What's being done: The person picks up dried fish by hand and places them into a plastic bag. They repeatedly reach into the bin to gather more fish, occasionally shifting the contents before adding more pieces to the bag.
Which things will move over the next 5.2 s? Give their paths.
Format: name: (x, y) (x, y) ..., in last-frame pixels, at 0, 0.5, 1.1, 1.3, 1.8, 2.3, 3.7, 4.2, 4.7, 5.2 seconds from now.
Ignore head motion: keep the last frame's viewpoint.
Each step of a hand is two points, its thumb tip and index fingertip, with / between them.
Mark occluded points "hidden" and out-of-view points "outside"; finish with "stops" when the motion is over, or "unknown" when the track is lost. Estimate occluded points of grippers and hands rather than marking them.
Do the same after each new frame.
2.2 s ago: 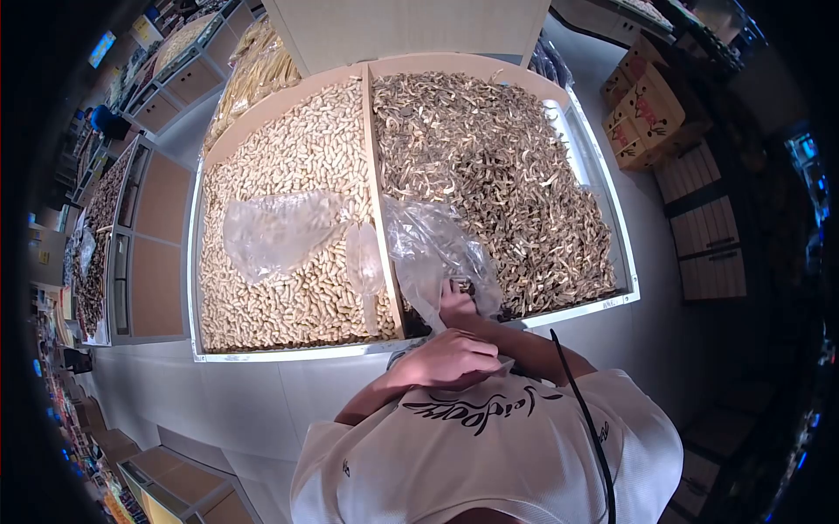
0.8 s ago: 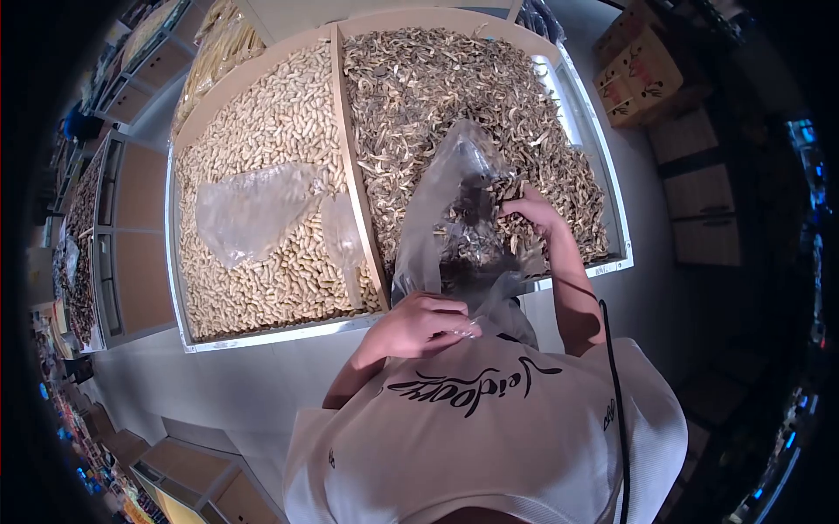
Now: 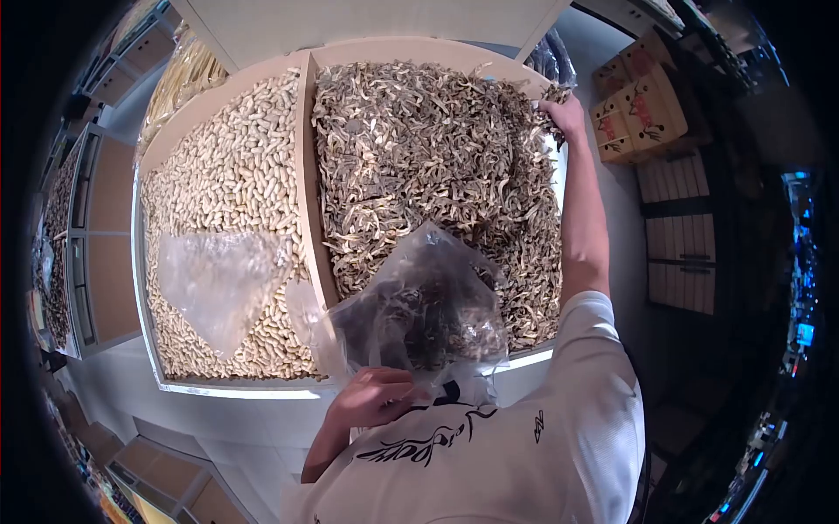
clear plastic bag: (422, 308) (428, 295) (417, 325) (409, 320) (409, 349) (416, 360) (397, 398) stops
handful of dried fish: hidden hidden hidden (440, 318) (425, 335) (383, 371) (406, 358) (400, 371) hidden hidden
left hand: (413, 398)/(427, 396) (434, 376)/(448, 370) (353, 338)/(323, 316) (363, 310)/(331, 271) (379, 315)/(377, 300) (348, 344)/(348, 332) (329, 379)/(333, 371) (332, 392)/(338, 387) (344, 384)/(350, 378) (353, 375)/(364, 368)
right hand: (541, 105)/(552, 95) (512, 134)/(528, 110) (481, 285)/(478, 258) (440, 325)/(437, 302) (427, 340)/(420, 323) (389, 372)/(376, 363) (422, 368)/(415, 352) (409, 375)/(396, 356) (382, 375)/(370, 356) (385, 374)/(375, 352)

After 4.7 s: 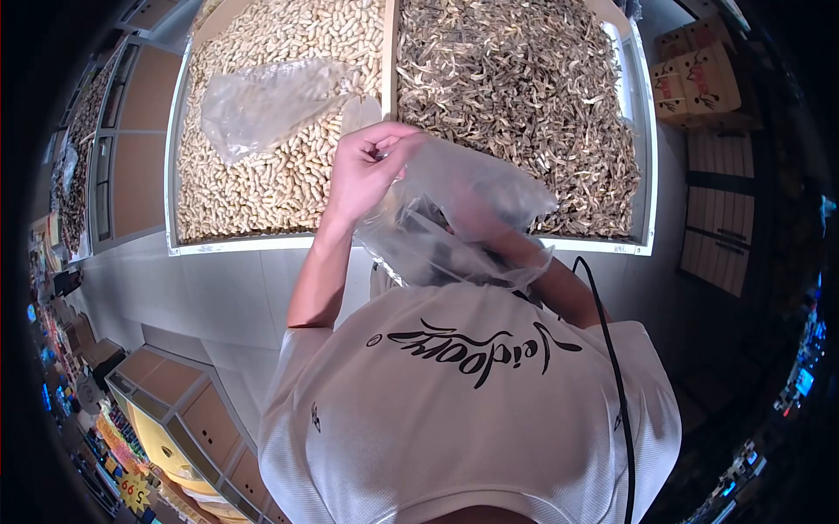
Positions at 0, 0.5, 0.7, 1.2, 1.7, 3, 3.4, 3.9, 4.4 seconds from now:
clear plastic bag: (455, 212) (465, 203) (477, 195) (492, 204) (482, 203) (474, 198) (471, 184) (481, 151) (524, 109)
handful of dried fish: hidden hidden hidden hidden hidden hidden hidden (586, 176) (639, 136)
left hand: (414, 142)/(424, 136) (435, 116)/(449, 112) (458, 109)/(470, 103) (501, 125)/(505, 123) (482, 127)/(485, 124) (437, 116)/(437, 113) (440, 107)/(438, 109) (412, 85)/(404, 76) (509, 217)/(537, 166)
right hand: (435, 209)/(426, 183) (438, 208)/(432, 179) (445, 207)/(439, 179) (453, 211)/(449, 186) (447, 206)/(443, 183) (467, 204)/(452, 193) (482, 195)/(468, 186) (572, 176)/(566, 166) (633, 134)/(641, 137)

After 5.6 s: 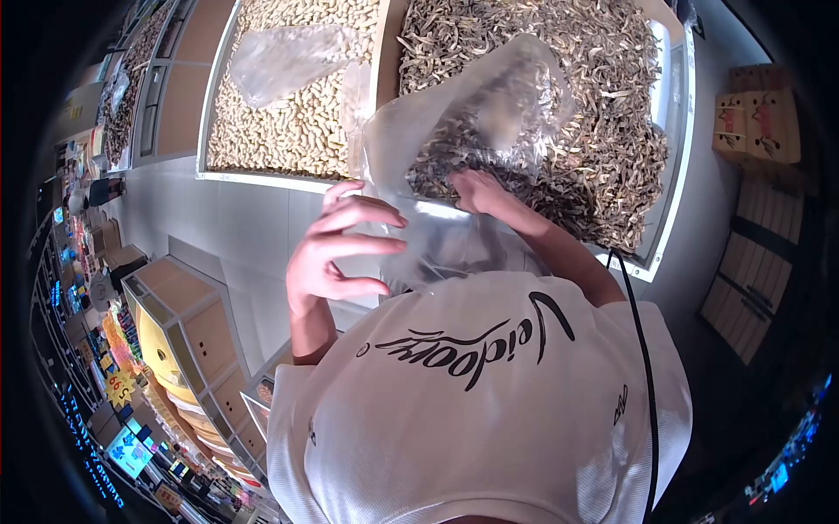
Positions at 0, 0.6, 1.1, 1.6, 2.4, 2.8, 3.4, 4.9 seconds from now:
clear plastic bag: (465, 138) (481, 118) (495, 126) (480, 127) (460, 117) (452, 122) (462, 125) (395, 127)
handful of dried fish: hidden hidden hidden hidden (474, 166) (608, 136) (658, 141) hidden
left hand: (388, 269)/(395, 241) (407, 186)/(397, 170) (410, 173)/(415, 162) (429, 173)/(438, 160) (362, 141)/(365, 139) (342, 137)/(344, 132) (393, 141)/(392, 132) (294, 180)/(291, 157)
right hand: (465, 200)/(458, 183) (454, 195)/(450, 183) (440, 186)/(437, 190) (432, 168)/(420, 170) (473, 147)/(465, 151) (609, 121)/(598, 122) (664, 130)/(656, 130) (464, 181)/(468, 183)

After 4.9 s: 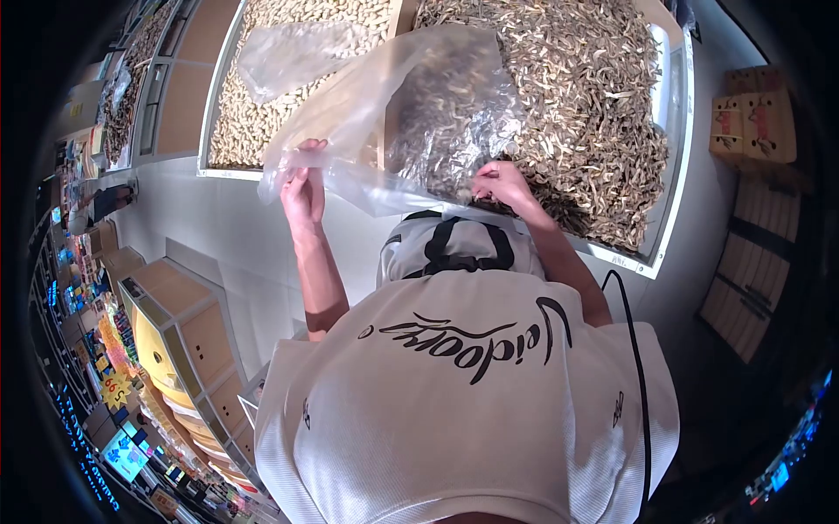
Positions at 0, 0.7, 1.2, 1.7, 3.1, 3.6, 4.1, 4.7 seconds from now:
clear plastic bag: (406, 121) (410, 117) (413, 110) (437, 124) (464, 105) (519, 126) (496, 158) (484, 140)
left hand: (305, 169)/(303, 147) (341, 126)/(343, 112) (354, 120)/(348, 103) (320, 167)/(314, 150) (328, 137)/(313, 117) (407, 180)/(404, 159) (467, 258)/(499, 213) (386, 103)/(386, 92)
right hand: (473, 177)/(477, 180) (474, 188)/(473, 190) (480, 181)/(479, 178) (538, 172)/(538, 159) (599, 129)/(614, 116) (460, 144)/(457, 127) (434, 120)/(423, 79) (467, 155)/(474, 115)

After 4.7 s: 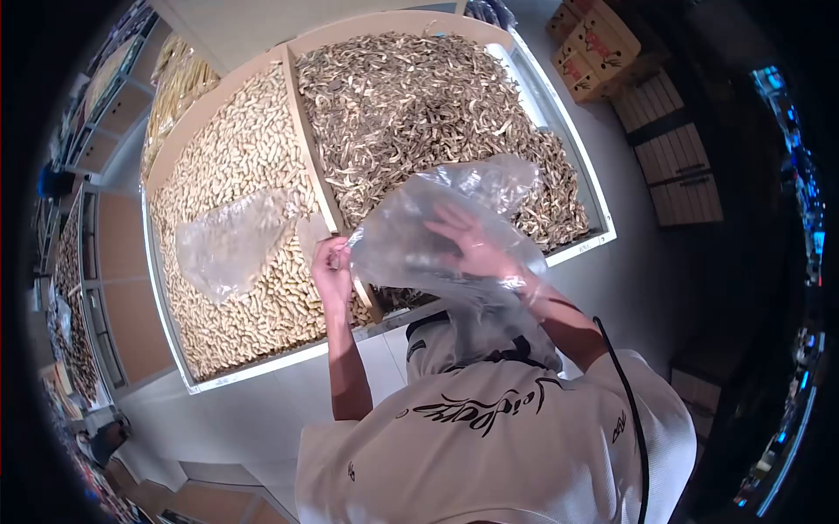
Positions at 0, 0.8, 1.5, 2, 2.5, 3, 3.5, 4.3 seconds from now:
clear plastic bag: (446, 236) (521, 214) (515, 237) (429, 240) (413, 244) (421, 225) (430, 196) (452, 193)
left hand: (349, 250)/(343, 241) (550, 262)/(527, 233) (527, 229)/(519, 246) (373, 287)/(371, 284) (287, 288)/(290, 282) (306, 219)/(294, 206) (314, 183)/(300, 169) (441, 230)/(445, 209)
right hand: (442, 256)/(429, 221) (559, 268)/(555, 235) (561, 206)/(567, 175) (486, 183)/(487, 166) (494, 185)/(494, 185) (485, 202)/(490, 208) (489, 216)/(498, 223) (554, 174)/(563, 166)

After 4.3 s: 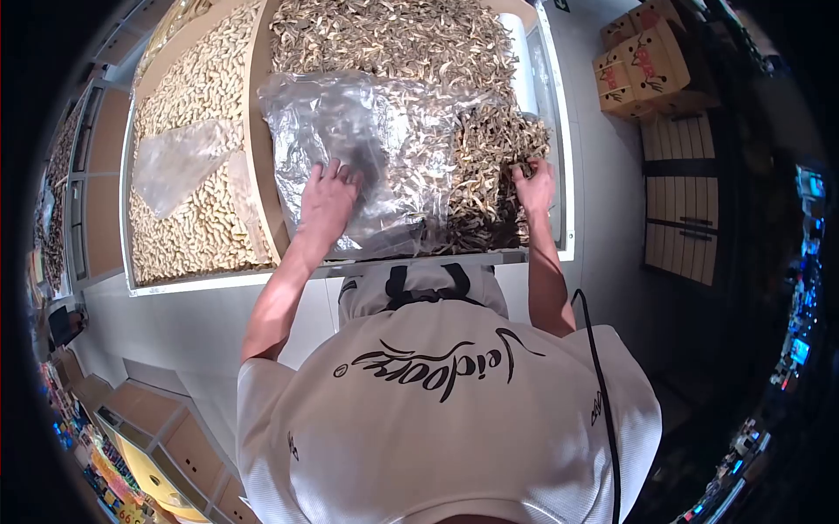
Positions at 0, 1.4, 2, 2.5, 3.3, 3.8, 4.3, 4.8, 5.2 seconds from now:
clear plastic bag: (367, 157) (383, 161) (374, 159) (372, 155) (373, 158) (361, 167) (336, 164) (348, 157) (368, 158)
handful of dried fish: hidden hidden hidden hidden hidden (529, 160) (376, 161) hidden hidden
left hand: (341, 195)/(355, 173) (285, 152)/(294, 139) (277, 184)/(282, 186) (275, 189)/(276, 193) (278, 194)/(276, 199) (273, 199)/(271, 204) (263, 194)/(268, 200) (261, 197)/(268, 195) (267, 186)/(262, 197)
right hand: (515, 166)/(532, 161) (496, 184)/(538, 158) (497, 184)/(528, 154) (497, 184)/(525, 146) (505, 178)/(518, 149) (521, 168)/(528, 153) (371, 176)/(366, 159) (348, 198)/(338, 174) (516, 143)/(528, 134)

